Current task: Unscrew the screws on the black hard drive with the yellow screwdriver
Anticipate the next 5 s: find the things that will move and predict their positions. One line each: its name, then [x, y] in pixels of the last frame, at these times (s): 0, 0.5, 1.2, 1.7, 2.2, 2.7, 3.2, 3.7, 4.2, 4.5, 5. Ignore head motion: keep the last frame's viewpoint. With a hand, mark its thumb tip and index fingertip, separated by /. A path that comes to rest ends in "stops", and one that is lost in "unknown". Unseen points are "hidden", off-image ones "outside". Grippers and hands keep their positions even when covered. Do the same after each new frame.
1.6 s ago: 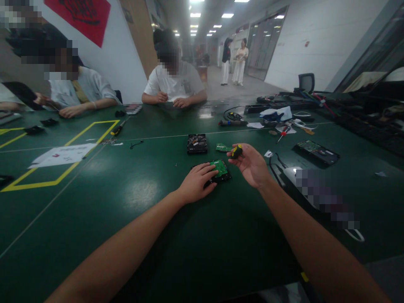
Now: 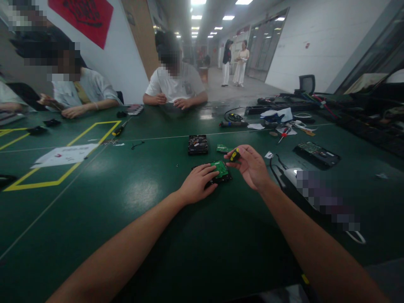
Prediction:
right hand: [240, 148]/[238, 151] [239, 149]/[235, 149] [243, 147]/[236, 151] [240, 148]/[235, 149] [238, 149]/[236, 149] [237, 150]/[235, 150] [230, 156]/[239, 146] [233, 157]/[236, 138] [232, 158]/[235, 140] [231, 158]/[237, 140] [231, 158]/[240, 143]

